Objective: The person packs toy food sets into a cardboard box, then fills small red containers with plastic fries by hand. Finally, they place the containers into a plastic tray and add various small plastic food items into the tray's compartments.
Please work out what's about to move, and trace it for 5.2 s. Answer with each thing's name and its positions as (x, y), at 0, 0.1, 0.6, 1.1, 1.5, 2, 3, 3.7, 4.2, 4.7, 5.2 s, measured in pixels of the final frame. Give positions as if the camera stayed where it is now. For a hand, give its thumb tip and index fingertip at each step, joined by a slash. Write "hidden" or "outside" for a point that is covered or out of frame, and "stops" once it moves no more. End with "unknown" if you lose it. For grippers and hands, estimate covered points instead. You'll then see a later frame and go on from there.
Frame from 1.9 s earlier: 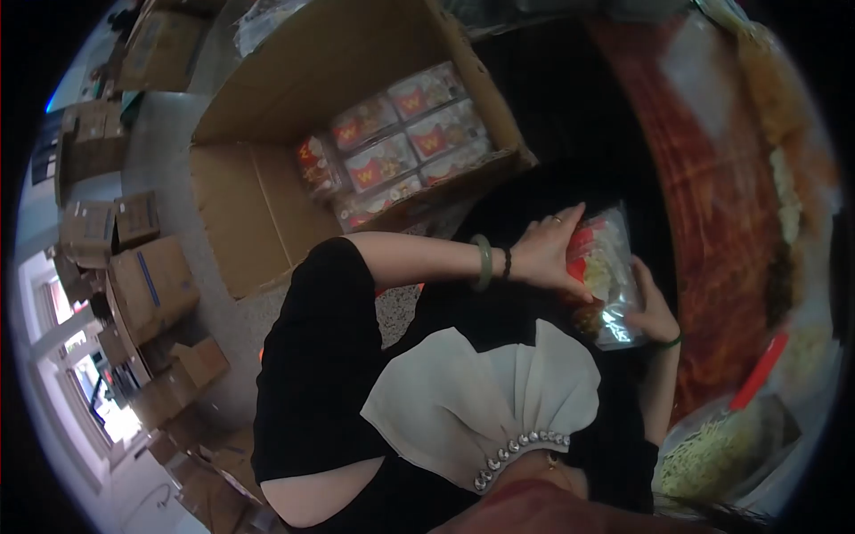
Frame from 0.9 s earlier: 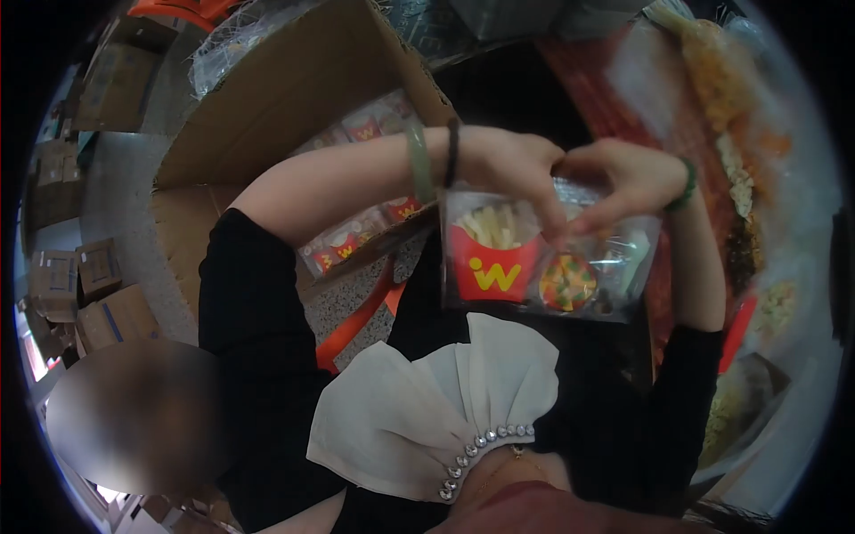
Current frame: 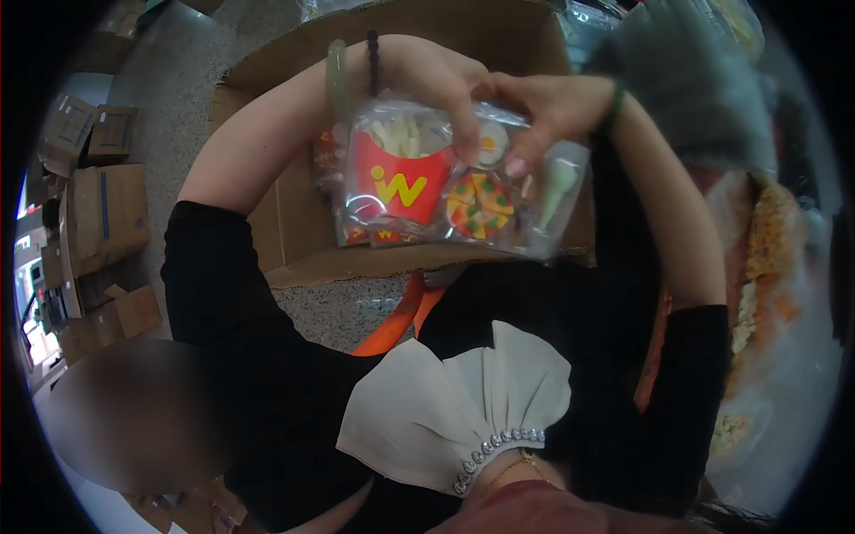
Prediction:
packaged toy food sets: (461, 180) (454, 174) (408, 112) (335, 183) (328, 223) (340, 219) hidden hidden hidden hidden hidden
clear plastic compartment tray: hidden hidden hidden hidden hidden hidden hidden (717, 29) (737, 43) (804, 239) (804, 249)
left hand: (477, 158)/(490, 129) (463, 151)/(470, 133) (312, 98)/(360, 106) (320, 175)/(333, 166) (319, 217)/(323, 217) (332, 220)/(326, 224) (704, 39)/outside (705, 32)/outside (700, 33)/outside unknown
right hand: (514, 170)/(480, 99) (505, 160)/(473, 110) (445, 96)/(435, 109) (426, 136)/(451, 101) (481, 128)/(488, 93) (502, 127)/(497, 83) (721, 53)/(725, 60) (715, 46)/(718, 50) (749, 56)/(745, 58) (819, 253)/(810, 239) (805, 280)/(797, 258)

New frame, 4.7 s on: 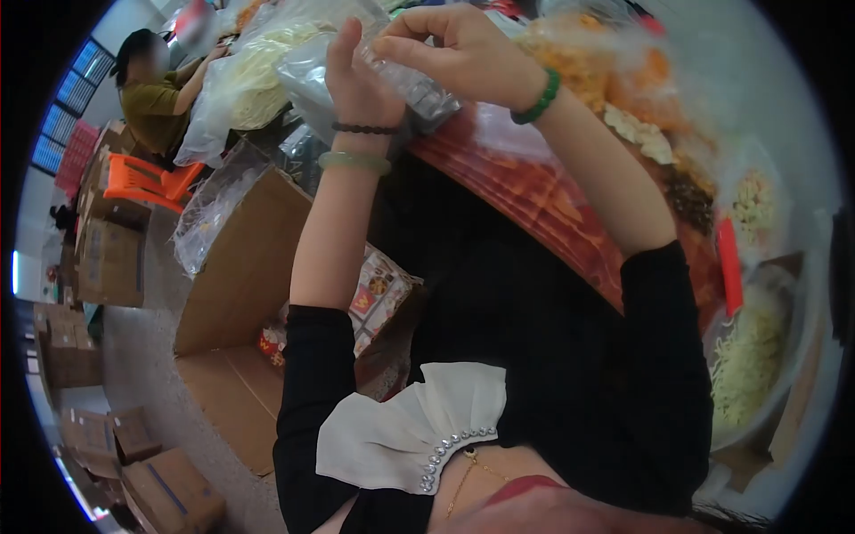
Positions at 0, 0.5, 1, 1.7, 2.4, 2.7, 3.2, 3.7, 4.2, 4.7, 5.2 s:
clear plastic compartment tray: (401, 73) (428, 66) (608, 138) (538, 131) (661, 206) (682, 249) (612, 169) hidden hidden hidden hidden
clear plastic compartment tray: hidden hidden hidden hidden hidden hidden hidden (316, 60) (311, 64) (309, 58) (583, 170)
left hand: (341, 24)/(405, 11) (393, 40)/(415, 29) (614, 142)/(603, 101) (544, 105)/(535, 82) (652, 198)/(649, 184) (665, 240)/(662, 229) (588, 144)/(596, 105) (295, 88)/(270, 88) (296, 86)/(280, 84) (299, 84)/(278, 80) (510, 164)/(511, 88)
right hand: (405, 55)/(407, 61) (449, 73)/(432, 81) (651, 153)/(650, 148) (623, 181)/(631, 166) (701, 225)/(695, 218) (702, 253)/(701, 242) (636, 164)/(634, 152) (304, 87)/(321, 77) (310, 84)/(322, 80) (312, 34)/(312, 22) (605, 129)/(601, 124)

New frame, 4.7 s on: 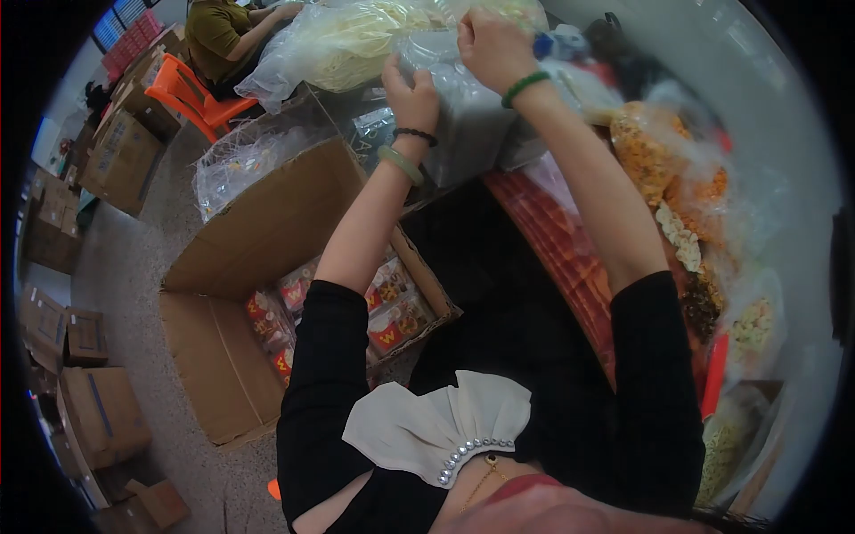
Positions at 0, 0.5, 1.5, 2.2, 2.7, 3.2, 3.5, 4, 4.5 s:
clear plastic compartment tray: (441, 51) (641, 264) hidden hidden hidden (615, 300) stops
clear plastic compartment tray: hidden hidden (487, 66) (435, 56) (665, 264) (636, 404) (644, 404) (652, 386) (638, 392)
left hand: (420, 71)/(396, 56) (607, 249)/(646, 193) (485, 96)/(453, 53) (422, 69)/(387, 52) (639, 162)/(621, 74) (642, 381)/(659, 358) (659, 379)/(680, 375) (646, 398)/(668, 388) (702, 408)/(725, 403)
right hand: (463, 30)/(465, 18) (677, 241)/(673, 234) (513, 110)/(509, 94) (438, 75)/(441, 76) (718, 242)/(712, 243) (681, 395)/(694, 386) (684, 390)/(699, 379) (685, 394)/(692, 389) (700, 417)/(700, 416)

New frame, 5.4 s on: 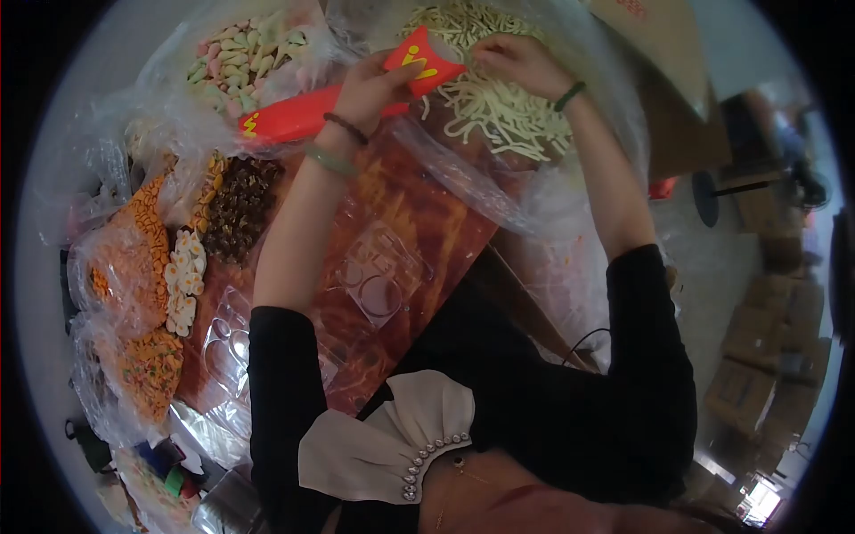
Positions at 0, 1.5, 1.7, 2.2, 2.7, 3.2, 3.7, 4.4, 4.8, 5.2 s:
red toy fry carton: (425, 61) (464, 116) (472, 101) (471, 96) (469, 94) (450, 92) (465, 104) (466, 114) (473, 117) (459, 113)
handful of plastic fries: hidden hidden (488, 65) (485, 75) (482, 75) (466, 74) (474, 84) (476, 94) (483, 95) (466, 86)
left hand: (422, 65)/(415, 53) (464, 124)/(461, 113) (477, 109)/(469, 97) (477, 101)/(472, 88) (479, 103)/(470, 84) (458, 97)/(457, 80) (470, 109)/(469, 92) (467, 118)/(467, 97) (470, 123)/(474, 101) (455, 119)/(460, 98)
right hand: (479, 63)/(478, 61) (501, 72)/(501, 58) (493, 72)/(492, 55) (484, 82)/(483, 68) (482, 79)/(477, 71) (504, 67)/(502, 65) (482, 90)/(472, 80) (482, 92)/(478, 84) (478, 81)/(474, 74) (497, 86)/(493, 76)

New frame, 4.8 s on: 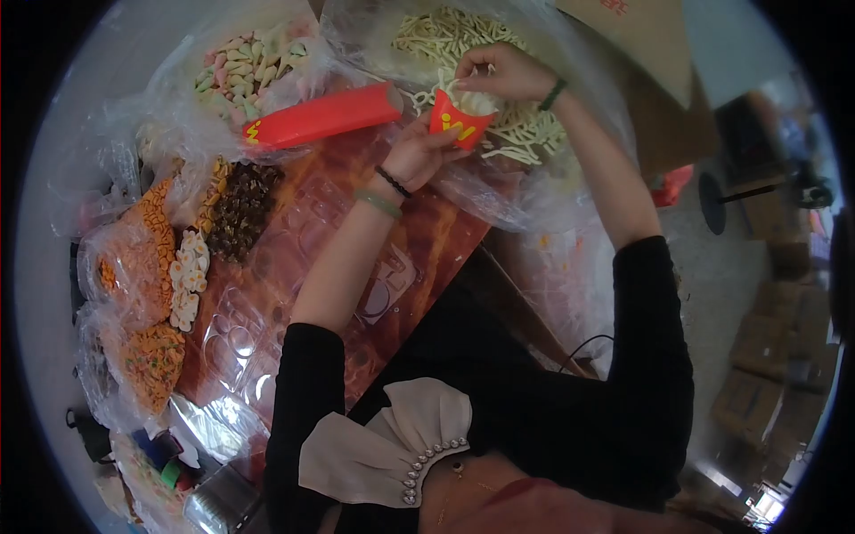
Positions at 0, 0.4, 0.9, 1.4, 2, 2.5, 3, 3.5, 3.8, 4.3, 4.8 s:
red toy fry carton: (458, 121) (446, 118) (434, 127) (389, 149) (303, 199) (285, 269) (280, 261) stops
red toy fry carton: hidden hidden hidden hidden hidden hidden (385, 103) (388, 95) (407, 71) (408, 111) (431, 119)
handful of plastic fries: (470, 100) (454, 92) (437, 94) (389, 114) (316, 194) (277, 248) (268, 249) stops
left hand: (454, 127)/(460, 106) (441, 123)/(447, 103) (440, 134)/(436, 112) (396, 160)/(392, 136) (320, 205)/(305, 186) (305, 286)/(236, 254) (319, 184)/(278, 140) (389, 122)/(378, 76) (415, 83)/(400, 59) (417, 122)/(418, 109) (439, 131)/(442, 120)
right hand: (462, 86)/(459, 79) (481, 90)/(479, 81) (448, 114)/(444, 103) (395, 138)/(390, 128) (311, 197)/(306, 190) (275, 260)/(264, 253) (401, 106)/(407, 98) (407, 102)/(413, 104) (443, 69)/(439, 69) (485, 85)/(501, 68) (494, 91)/(509, 77)

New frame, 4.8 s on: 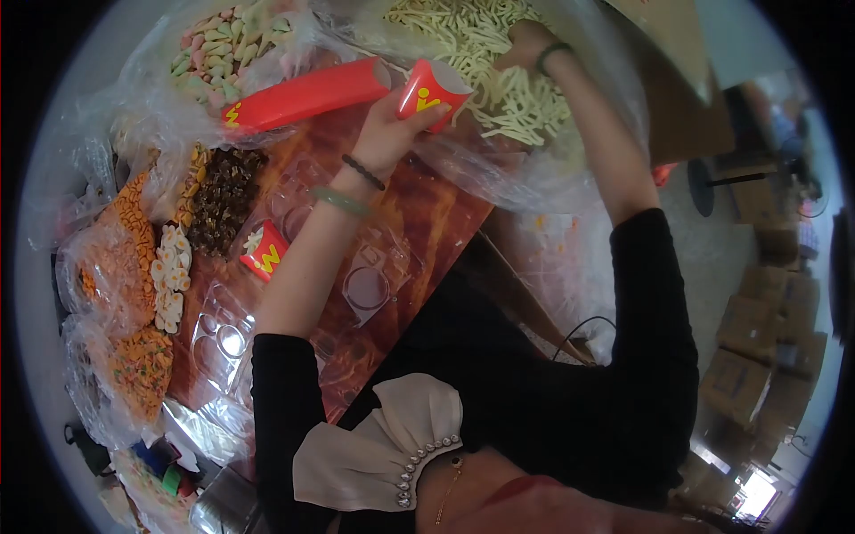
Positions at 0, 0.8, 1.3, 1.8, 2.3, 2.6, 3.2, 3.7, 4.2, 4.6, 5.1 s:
red toy fry carton: (433, 96) (463, 60) (459, 69) (449, 71) (454, 79) (462, 90) (455, 89) (445, 97) (376, 141) (298, 243) (333, 324)
handful of plastic fries: hidden (476, 43) (469, 40) (461, 50) (462, 52) (471, 64) (464, 65) (453, 76) (374, 114) hidden hidden
left hand: (442, 109)/(443, 97) (470, 72)/(456, 62) (469, 78)/(458, 59) (467, 78)/(456, 58) (464, 87)/(457, 61) (467, 99)/(464, 72) (466, 97)/(459, 74) (456, 104)/(447, 82) (403, 149)/(390, 123) (321, 241)/(303, 218) (356, 333)/(273, 305)
right hand: (496, 68)/(511, 54) (482, 51)/(471, 37) (470, 47)/(462, 35) (472, 57)/(457, 50) (486, 35)/(479, 24) (485, 45)/(479, 49) (466, 60)/(461, 49) (472, 68)/(465, 55) (394, 140)/(383, 126) (303, 244)/(294, 229) (315, 305)/(305, 297)

